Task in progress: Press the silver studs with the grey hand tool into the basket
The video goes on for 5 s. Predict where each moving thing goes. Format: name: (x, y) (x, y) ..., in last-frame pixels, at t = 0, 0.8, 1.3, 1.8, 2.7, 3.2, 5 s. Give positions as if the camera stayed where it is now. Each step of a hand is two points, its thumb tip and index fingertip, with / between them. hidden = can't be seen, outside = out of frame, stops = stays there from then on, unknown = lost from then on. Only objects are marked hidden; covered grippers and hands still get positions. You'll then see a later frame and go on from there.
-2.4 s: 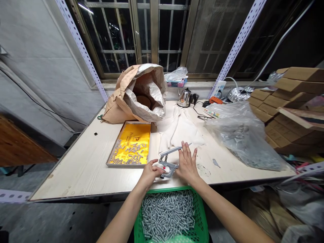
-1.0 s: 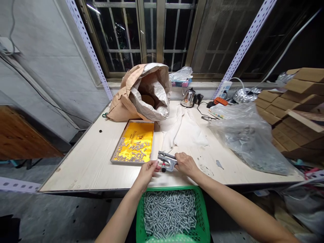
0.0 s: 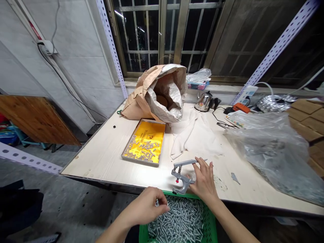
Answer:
grey hand press tool: (183, 178) (183, 178) (183, 179) (185, 179) (169, 170) (171, 172) hidden
silver stud: hidden hidden hidden (151, 148) (162, 178) (163, 183) hidden
left hand: (167, 205)/(167, 203) (144, 135)/(145, 135) (145, 144)/(148, 143) (155, 150)/(152, 150) (165, 179)/(165, 180) (165, 184)/(167, 183) unknown
right hand: (189, 175)/(191, 163) (189, 176)/(192, 165) (190, 178)/(191, 166) (193, 178)/(196, 166) (179, 169)/(178, 155) (180, 173)/(180, 157) unknown

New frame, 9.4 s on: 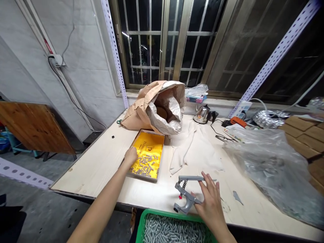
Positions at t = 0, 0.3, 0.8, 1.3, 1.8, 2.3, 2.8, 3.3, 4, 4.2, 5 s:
grey hand press tool: (187, 194) (190, 190) (186, 189) (174, 182) (171, 184) (171, 188) (172, 189) (170, 187) (171, 184) (172, 184) (181, 184)
silver stud: hidden hidden hidden (154, 177) (164, 193) (164, 199) (165, 200) (164, 196) (164, 196) (165, 195) hidden
left hand: (136, 153)/(136, 153) (138, 156)/(138, 157) (143, 156)/(145, 155) (158, 177)/(154, 178) (168, 194)/(165, 196) (167, 202)/(163, 206) (169, 203)/(166, 205) (166, 195)/(165, 202) (163, 185)/(166, 194) (170, 196)/(168, 198) (168, 207)/(171, 202)
right hand: (195, 190)/(196, 180) (197, 190)/(197, 177) (196, 190)/(194, 175) (181, 212)/(170, 202) (185, 184)/(179, 167) (184, 190)/(179, 169) (185, 189)/(180, 170) (181, 184)/(179, 172) (178, 181)/(181, 173) (181, 183)/(180, 168) (189, 187)/(190, 170)

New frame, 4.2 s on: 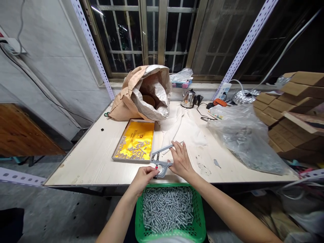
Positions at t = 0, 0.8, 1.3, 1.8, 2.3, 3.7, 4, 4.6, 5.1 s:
grey hand press tool: (162, 163) (170, 162) (172, 163) (174, 154) (173, 161) (163, 162) stops
silver stud: hidden hidden hidden hidden hidden (153, 166) (155, 172) stops
left hand: (160, 171)/(159, 174) (159, 180)/(162, 176) (131, 146)/(133, 146) (172, 162)/(177, 158) (146, 148)/(147, 149) (156, 167)/(154, 169) (158, 173)/(157, 174) (157, 172)/(158, 174) (159, 172)/(159, 173)
right hand: (170, 160)/(169, 148) (177, 162)/(177, 149) (178, 163)/(179, 150) (179, 159)/(181, 147) (180, 162)/(181, 150) (173, 160)/(168, 145) (174, 163)/(167, 147) stops

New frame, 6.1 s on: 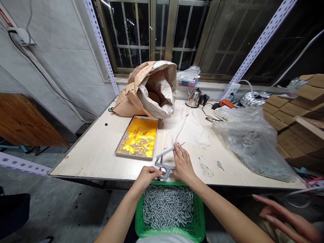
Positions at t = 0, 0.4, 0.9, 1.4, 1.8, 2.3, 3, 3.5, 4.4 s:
left hand: (164, 173)/(163, 176) (162, 169)/(160, 169) (163, 169)/(162, 169) (163, 169)/(162, 170) (163, 170)/(162, 171) (162, 167)/(161, 168) (161, 165)/(160, 166) (160, 167)/(160, 167) (159, 169)/(159, 171)
right hand: (176, 167)/(172, 149) (178, 166)/(174, 148) (175, 166)/(174, 147) (175, 167)/(175, 148) (176, 168)/(177, 150) (175, 164)/(175, 147) (175, 164)/(172, 147) (174, 160)/(172, 146) (173, 165)/(172, 147)

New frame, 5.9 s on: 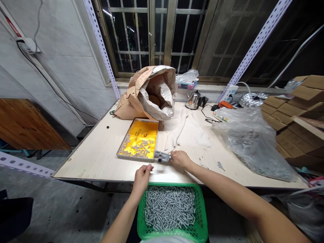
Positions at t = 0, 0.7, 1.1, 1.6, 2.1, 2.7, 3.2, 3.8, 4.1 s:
grey hand press tool: (163, 157) (163, 167) (180, 175) (181, 176) (182, 172) (180, 171) (181, 171) (181, 171) (177, 171)
left hand: (151, 163)/(154, 168) (160, 175)/(158, 180) (154, 190)/(151, 197) (142, 150)/(143, 152) (144, 151)/(144, 151) (136, 148)/(137, 148) (136, 147)/(137, 149) (129, 140)/(131, 141) (133, 143)/(132, 142)
right hand: (170, 158)/(173, 156) (173, 164)/(171, 152) (183, 170)/(187, 156) (184, 172)/(191, 160) (186, 169)/(192, 158) (184, 168)/(190, 157) (185, 169)/(190, 158) (186, 168)/(190, 158) (182, 168)/(187, 158)

